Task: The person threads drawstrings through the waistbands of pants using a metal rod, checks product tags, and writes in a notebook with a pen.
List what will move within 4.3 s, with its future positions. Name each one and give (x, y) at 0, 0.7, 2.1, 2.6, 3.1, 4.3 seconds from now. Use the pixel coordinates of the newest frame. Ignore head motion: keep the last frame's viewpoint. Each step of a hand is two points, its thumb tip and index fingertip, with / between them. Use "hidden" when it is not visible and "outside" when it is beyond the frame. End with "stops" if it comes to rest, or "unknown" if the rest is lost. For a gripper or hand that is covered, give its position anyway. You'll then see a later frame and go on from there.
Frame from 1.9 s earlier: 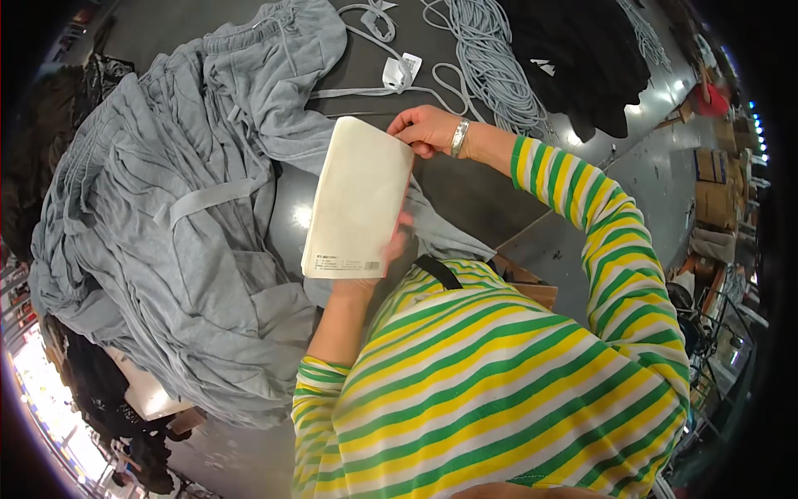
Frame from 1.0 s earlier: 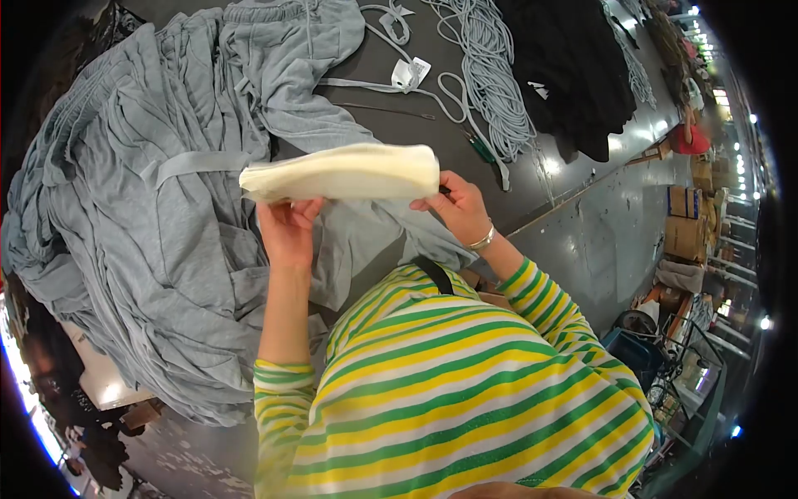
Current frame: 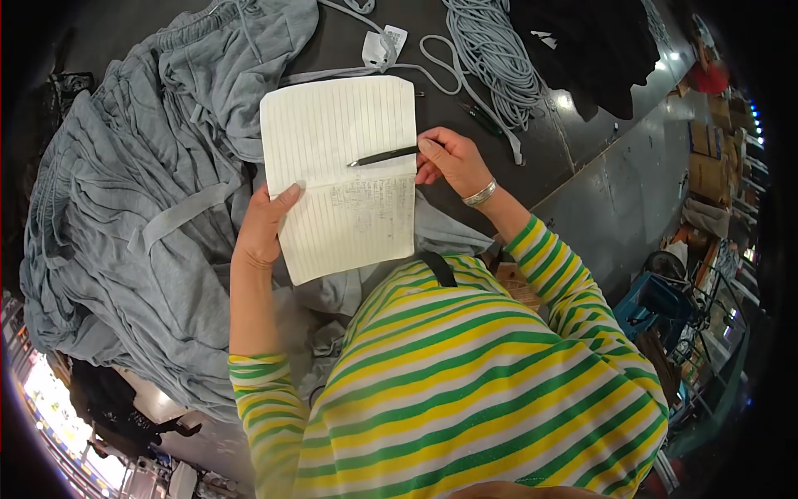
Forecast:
white lined notebook: (342, 178) (307, 142) (320, 88) stops
black pen: (387, 156) (444, 60) (424, 41) (427, 73) (414, 67) (414, 66)
white product tags tied on gray fabric strip: (383, 47) (383, 47) (395, 73) (393, 102) stops
left hand: (295, 188)/(298, 171) (319, 195)/(340, 185) (373, 60)/(368, 34) (378, 66)/(374, 56) (372, 63)/(368, 57) (374, 68)/(366, 58)
right hand: (426, 140)/(418, 143) (477, 59)/(473, 54) (408, 58)/(404, 54) (404, 87)/(402, 75) (394, 79)/(392, 73) (396, 79)/(395, 76)

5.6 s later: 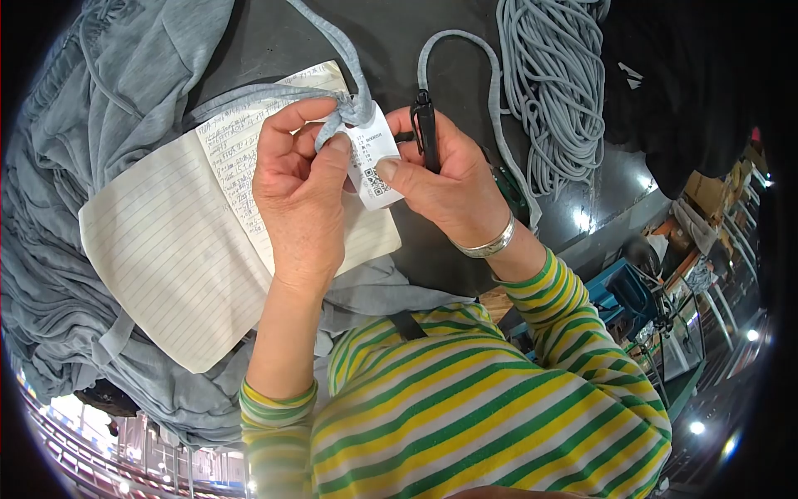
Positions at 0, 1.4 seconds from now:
black pen: (426, 128) (433, 81)
white product tags tied on gray fabric strip: (370, 152) (384, 54)
left hand: (341, 139)/(326, 105) (370, 88)/(379, 62)
right hand: (383, 166)/(381, 142) (404, 103)/(396, 77)

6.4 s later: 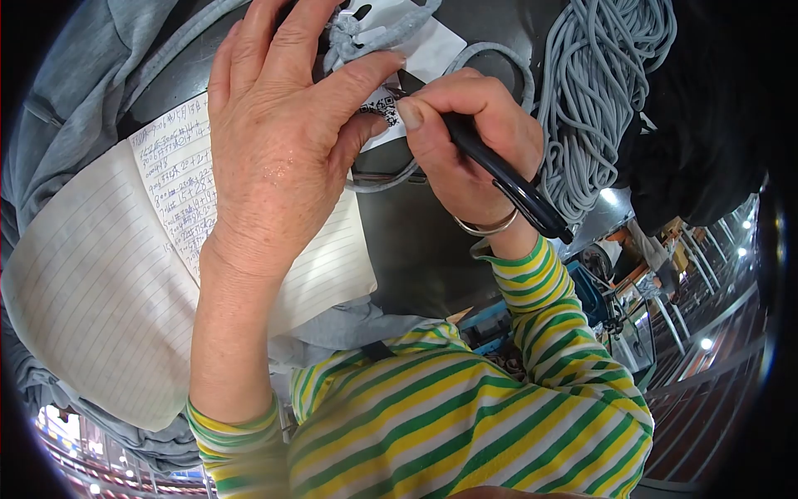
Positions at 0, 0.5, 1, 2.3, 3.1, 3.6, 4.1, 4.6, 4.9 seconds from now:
black pen: (489, 162) (490, 163) (518, 156) outside (306, 491) outside outside outside outside
white product tags tied on gray fabric strip: hidden hidden (390, 87) (399, 65) stops
right hand: (400, 112)/(427, 102) (401, 113)/(429, 104) (431, 102)/(457, 94) (322, 492)/(336, 474) (319, 490)/(330, 478) (295, 493)/(299, 481) outside/(287, 498) outside/(288, 498) outside/(276, 489)

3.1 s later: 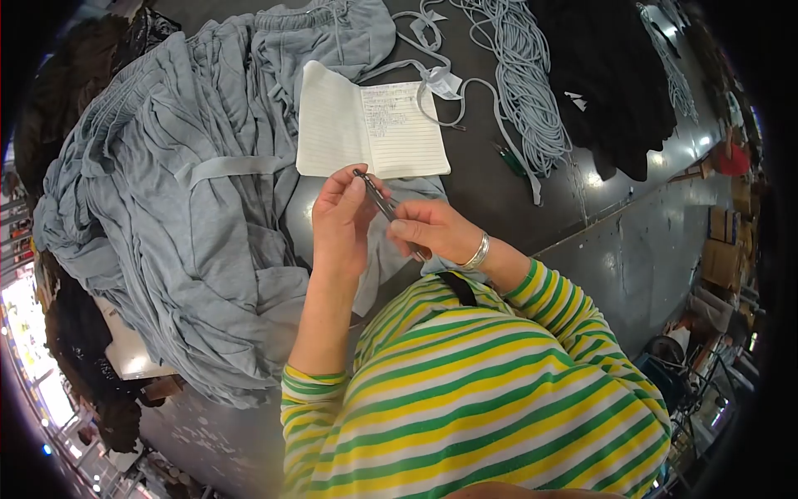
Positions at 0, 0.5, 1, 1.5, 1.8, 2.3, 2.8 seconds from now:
white lined notebook: (368, 125) (368, 125) (368, 125) (368, 125) (368, 125) (366, 137) (371, 141)
black pen: (385, 210) (368, 181) (343, 198) (344, 212) (356, 170) (369, 81) (362, 84)
left hand: (360, 180)/(364, 168) (338, 151)/(353, 150) (307, 162)/(320, 154) (315, 176)/(316, 161) (296, 136)/(291, 123) (327, 108)/(323, 106) (331, 115)/(320, 120)
right hand: (392, 229)/(403, 240) (378, 200)/(380, 214) (354, 214)/(360, 227) (350, 225)/(356, 241) (362, 185)/(364, 198) (371, 95)/(374, 102) (366, 102)/(373, 96)

